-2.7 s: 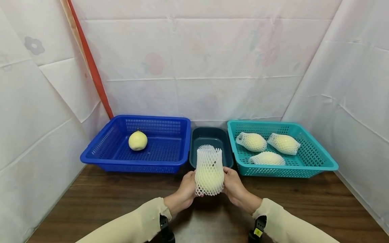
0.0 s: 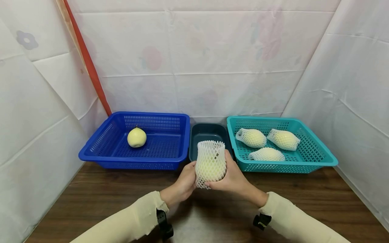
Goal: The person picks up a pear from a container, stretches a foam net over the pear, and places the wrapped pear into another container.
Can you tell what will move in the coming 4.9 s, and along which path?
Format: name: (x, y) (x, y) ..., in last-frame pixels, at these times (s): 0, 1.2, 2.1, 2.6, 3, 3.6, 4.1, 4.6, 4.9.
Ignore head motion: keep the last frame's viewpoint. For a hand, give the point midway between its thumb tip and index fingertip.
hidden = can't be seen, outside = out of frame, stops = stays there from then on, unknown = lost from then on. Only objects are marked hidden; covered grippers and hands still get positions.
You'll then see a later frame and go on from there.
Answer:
yellow pear: (211, 169) (271, 125) (291, 147) (292, 150) (294, 152) (297, 155) stops
white foam net: (211, 165) (271, 121) (288, 145) (290, 148) (292, 150) (296, 154) stops
left hand: (201, 163) (170, 149) (166, 158) (166, 159) (166, 159) (166, 158) (166, 158) (165, 156) (155, 141)
right hand: (205, 166) (265, 124) (286, 147) unknown

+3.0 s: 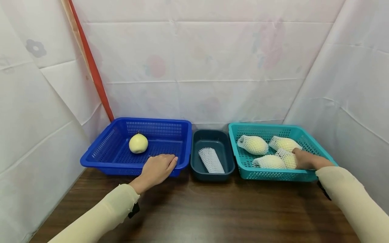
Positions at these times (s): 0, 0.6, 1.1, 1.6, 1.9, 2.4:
left hand: (168, 164) (168, 164) (168, 164) (167, 161) (157, 146) (139, 117)

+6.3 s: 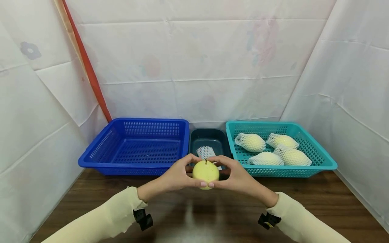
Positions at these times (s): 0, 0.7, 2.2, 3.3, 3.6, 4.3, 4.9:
yellow pear: (205, 174) (206, 194) (206, 197) stops
white foam net: (206, 153) (206, 153) (204, 157) (206, 151) (207, 145) (212, 150) (211, 156)
left hand: (200, 173) (201, 195) (200, 197) (200, 197) (201, 197) (188, 159) (189, 153)
right hand: (202, 172) (203, 194) (206, 168) (203, 148) (206, 139) (222, 141) (219, 147)

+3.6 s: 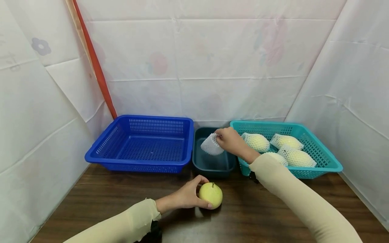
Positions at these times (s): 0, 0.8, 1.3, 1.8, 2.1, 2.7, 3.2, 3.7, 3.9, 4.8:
white foam net: (212, 144) (218, 150) (217, 156) (211, 153) (216, 158) (207, 156) (210, 170) (210, 181) (210, 185) (211, 189)
left hand: (205, 195) (193, 158) (194, 151) (196, 147) (202, 148) (196, 152) (199, 161) (198, 175) (198, 178) (195, 184)
right hand: (210, 138) (227, 141) (224, 147) (216, 147) (207, 154) (214, 153) (209, 163) (210, 175) (211, 180) (213, 183)

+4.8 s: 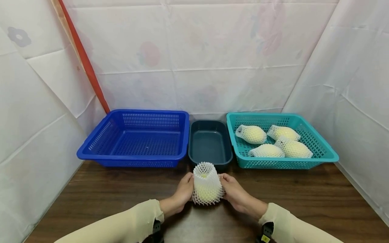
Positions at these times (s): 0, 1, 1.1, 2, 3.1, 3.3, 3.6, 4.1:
yellow pear: (207, 189) (208, 174) (208, 173) (205, 162) (205, 161) (204, 161) (206, 164) (208, 167)
white foam net: (207, 184) (207, 169) (208, 168) (205, 159) (205, 162) (204, 162) (206, 164) (208, 166)
left hand: (191, 179) (194, 166) (193, 164) (191, 156) (190, 158) (190, 159) (194, 162) (198, 165)
right hand: (210, 178) (213, 166) (213, 165) (210, 158) (211, 166) (213, 163) (207, 161) (202, 168)

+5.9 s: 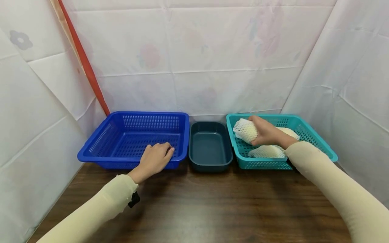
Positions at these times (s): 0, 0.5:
white foam net: (246, 130) (245, 138)

